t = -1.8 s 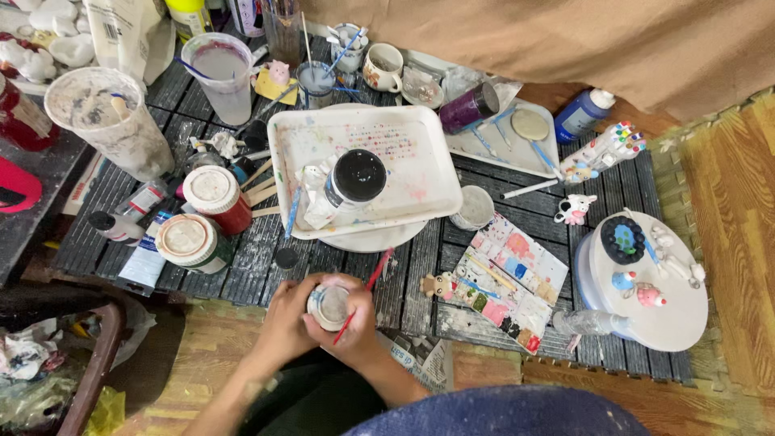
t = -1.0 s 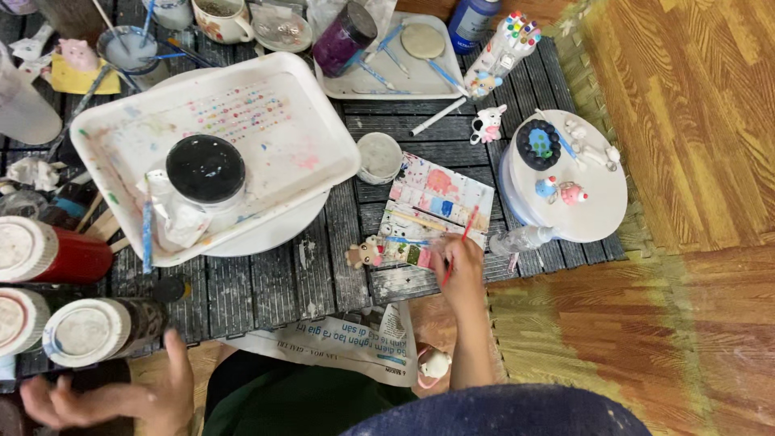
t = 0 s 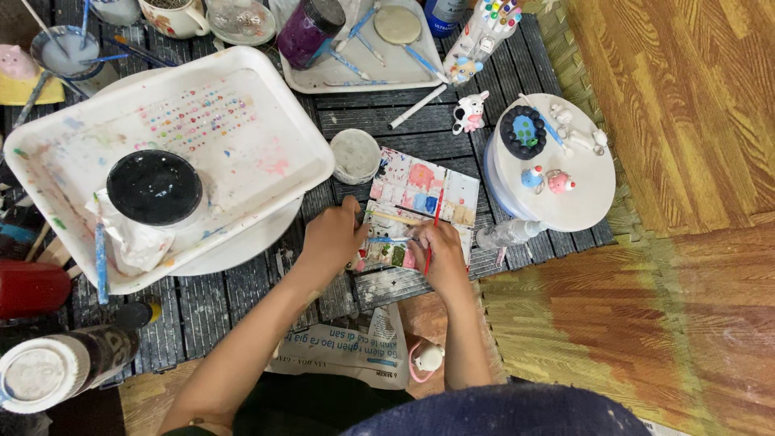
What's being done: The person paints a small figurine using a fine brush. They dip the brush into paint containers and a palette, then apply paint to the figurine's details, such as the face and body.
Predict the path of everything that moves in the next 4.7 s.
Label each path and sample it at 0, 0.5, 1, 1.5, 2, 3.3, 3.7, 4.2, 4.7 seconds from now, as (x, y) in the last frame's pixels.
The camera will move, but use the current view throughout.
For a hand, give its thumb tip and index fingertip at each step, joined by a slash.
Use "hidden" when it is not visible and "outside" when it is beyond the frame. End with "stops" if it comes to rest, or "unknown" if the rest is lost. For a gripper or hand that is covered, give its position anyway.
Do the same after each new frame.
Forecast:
red fine paintbrush: (434, 230) (456, 240) (422, 271) (369, 270) (361, 267) (367, 264) (343, 277) (231, 192) (302, 146)
blue-handled paint spatula: (390, 240) (409, 241) (364, 277) (300, 300) (304, 302) (287, 295) (114, 256) (82, 218) (107, 214)
white paint jar with blue and black label: (163, 203) (163, 203) (163, 203) (163, 203) (163, 203) (163, 203) (163, 203) (155, 209) (237, 169)
black jar lid: (154, 188) (154, 188) (154, 188) (154, 188) (154, 188) (154, 188) (154, 188) (144, 203) (234, 158)
left hand: (367, 228)/(355, 213) (357, 225)/(348, 209) (350, 294)/(357, 273) (277, 326)/(272, 307) (278, 327)/(275, 313) (257, 326)/(247, 317) (153, 279)/(110, 285) (108, 259)/(72, 272) (120, 263)/(96, 272)
right hand: (410, 244)/(427, 244) (430, 248)/(448, 254) (385, 277)/(410, 290) (335, 288)/(361, 289) (332, 290)/(360, 289) (328, 284)/(354, 285) (300, 283)/(324, 292) (160, 248)/(200, 191) (226, 183)/(278, 150)

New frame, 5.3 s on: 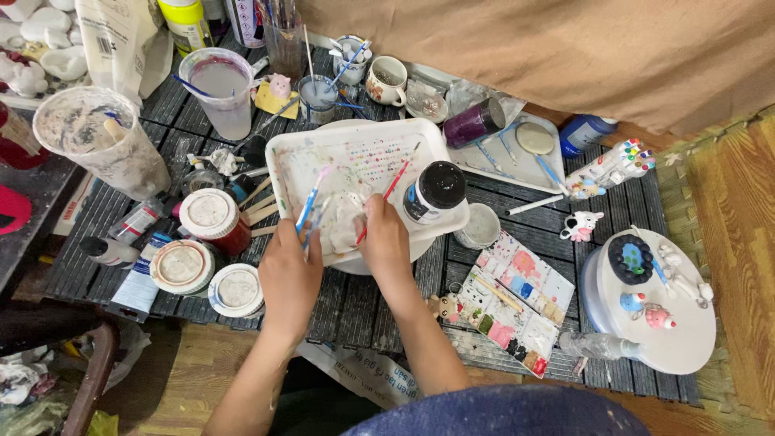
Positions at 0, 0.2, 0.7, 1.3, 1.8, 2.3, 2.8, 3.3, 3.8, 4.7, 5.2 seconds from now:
red fine paintbrush: (387, 196) (363, 208) (383, 212) (389, 214) (444, 204) (414, 223) (415, 224) (405, 223) (430, 214) (473, 185) (475, 258)
blue-handled paint spatula: (310, 202) (307, 219) (318, 241) (324, 251) (304, 255) (340, 245) (347, 265) (334, 272) (328, 274) (381, 213) (385, 243)
white paint jar with blue and black label: (431, 196) (431, 196) (431, 196) (431, 196) (431, 196) (431, 196) (431, 196) (431, 196) (431, 196) (427, 198) (413, 261)
black jar lid: (443, 184) (443, 184) (443, 184) (443, 184) (443, 184) (443, 184) (443, 184) (443, 184) (443, 184) (438, 190) (427, 266)
crumpled white tissue: (343, 218) (336, 225) (340, 222) (349, 225) (381, 212) (367, 221) (359, 222) (356, 224) (389, 192) (331, 195) (331, 195)
left hand: (316, 232)/(300, 235) (320, 249)/(303, 249) (323, 258)/(309, 262) (327, 266)/(315, 267) (317, 267)/(304, 261) (334, 267)/(329, 272) (341, 285)/(334, 290) (327, 293)/(321, 296) (319, 307)/(314, 314) (393, 248)/(372, 218) (420, 269)/(397, 229)
right hand: (356, 218)/(371, 203) (346, 228)/(345, 211) (350, 232)/(368, 226) (353, 231)/(377, 232) (395, 225)/(424, 238) (376, 234)/(399, 246) (369, 243)/(397, 245) (359, 234)/(391, 248) (381, 205)/(400, 226) (410, 202)/(456, 180) (393, 274)/(440, 265)

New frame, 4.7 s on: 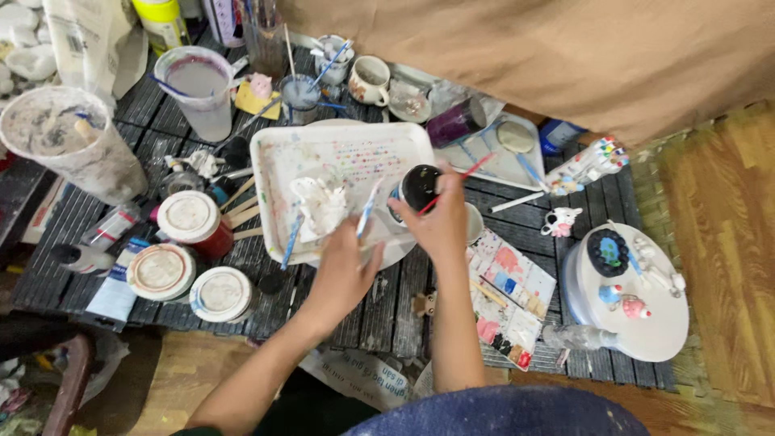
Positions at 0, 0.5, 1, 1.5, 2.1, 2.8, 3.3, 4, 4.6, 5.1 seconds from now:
red fine paintbrush: (458, 183) (461, 254) (435, 334) (436, 331) (425, 343) (415, 304) (412, 313) (442, 364) (389, 303) (398, 306)
blue-handled paint spatula: (367, 212) (372, 242) (384, 311) (402, 319) (390, 312) (312, 279) (266, 320) (370, 334) (348, 298) (344, 303)
white paint jar with blue and black label: (413, 196) (399, 258) (386, 342) (383, 342) (367, 344) (339, 306) (329, 296) (329, 296) (335, 305) (333, 304)
black jar lid: (424, 188) (413, 264) (401, 348) (405, 348) (391, 357) (381, 318) (373, 318) stops
left hand: (380, 246)/(359, 217) (407, 267)/(383, 228) (378, 375)/(381, 318) (376, 368)/(389, 316) (354, 374)/(367, 327) (350, 332)/(333, 280) (326, 336)/(287, 291) (367, 362)/(374, 341) (340, 328)/(319, 279) (338, 328)/(317, 278)
right hand: (396, 200)/(441, 177) (380, 272)/(427, 262) (378, 360)/(415, 341) (380, 362)/(417, 338) (378, 386)/(405, 357) (361, 338)/(397, 320) (365, 320)/(391, 322) (396, 367)/(409, 357) (356, 329)/(360, 314) (360, 313)/(367, 307)

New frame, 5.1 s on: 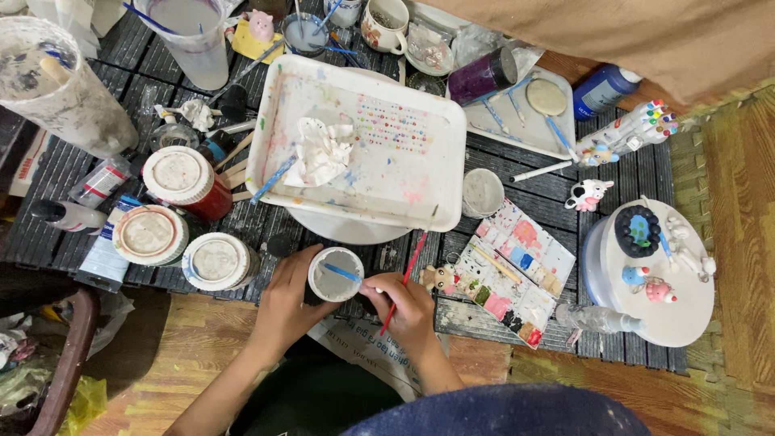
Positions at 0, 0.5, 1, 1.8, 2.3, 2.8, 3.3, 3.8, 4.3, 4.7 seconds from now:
red fine paintbrush: (404, 282) (440, 292) (525, 349) (537, 393) (468, 335) (524, 409) (516, 409) stops
blue-handled paint spatula: (346, 275) (374, 280) (462, 307) (502, 344) (400, 294) (489, 345) (479, 343) stops
left hand: (339, 299)/(318, 247) (340, 293)/(315, 247) (345, 297)/(309, 261) (388, 326)/(389, 318) (327, 304)/(294, 276) (444, 363)/(453, 337) (487, 361)/(479, 324) stops
right hand: (363, 287)/(371, 282) (395, 290)/(405, 286) (496, 340)/(496, 336) (522, 376)/(521, 374) (444, 321)/(449, 323) (493, 384)/(504, 391) (479, 384)/(489, 393) (478, 384)/(487, 388) stops

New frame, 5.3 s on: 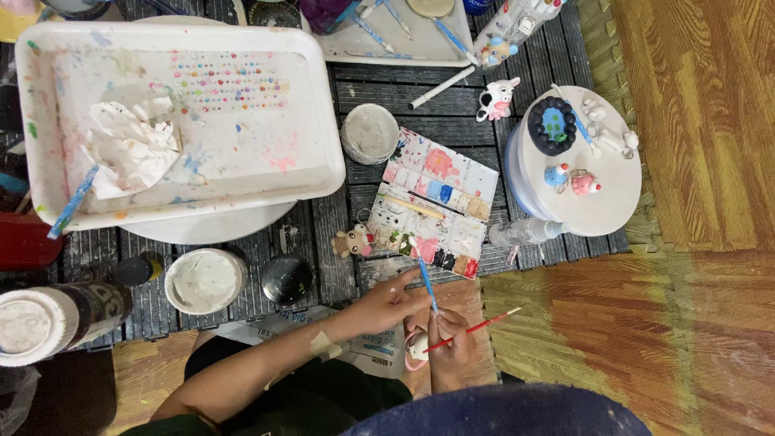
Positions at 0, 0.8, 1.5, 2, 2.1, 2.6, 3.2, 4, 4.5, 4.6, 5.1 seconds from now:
red fine paintbrush: (470, 331) (473, 330) (474, 329) (472, 327) (475, 329) (474, 325) (477, 319) stops
left hand: (429, 301)/(423, 269) (427, 300)/(424, 272) (428, 304)/(426, 269) (428, 303)/(427, 267) (428, 302)/(426, 267) (425, 302)/(423, 268) (422, 299)/(422, 264) (413, 308)/(417, 267) (398, 298)/(403, 287) (403, 295)/(406, 286) (417, 304)/(421, 293)

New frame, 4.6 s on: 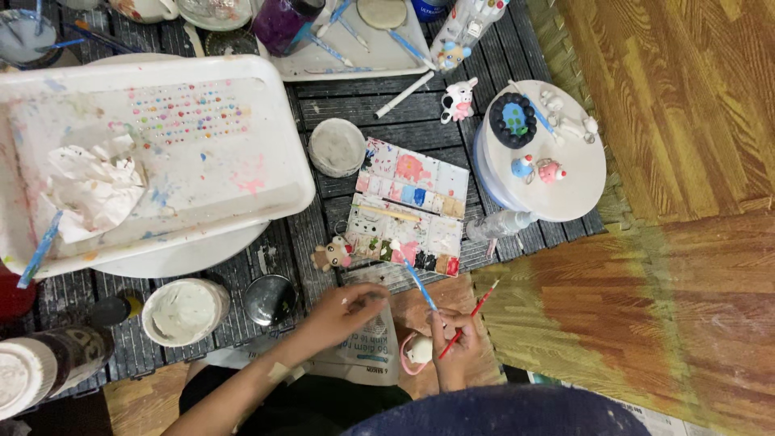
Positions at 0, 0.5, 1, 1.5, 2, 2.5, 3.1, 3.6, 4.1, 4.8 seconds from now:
red fine paintbrush: (467, 320) (462, 318) (467, 317) (477, 317) (415, 297) (377, 304) (377, 306) (396, 295) (384, 288) (414, 264)
blue-handled paint spatula: (419, 285) (412, 281) (415, 281) (431, 276) (332, 269) (287, 302) (279, 308) (299, 289) (289, 296) (325, 250)
left hand: (383, 304)/(386, 294) (398, 311)/(402, 299) (399, 307)/(401, 298) (394, 311)/(399, 302) (241, 369)/(236, 364) (244, 341)/(158, 347) (233, 319)/(129, 297) (235, 317)/(134, 295) (233, 322)/(166, 301) (233, 321)/(141, 309)
right hand: (434, 316)/(444, 321) (425, 310)/(435, 317) (428, 310)/(439, 315) (445, 316)/(456, 320) (375, 316)/(387, 320) (335, 313)/(339, 309) (336, 322)/(323, 313) (348, 300)/(346, 293) (337, 303)/(334, 294) (370, 266)/(369, 257)

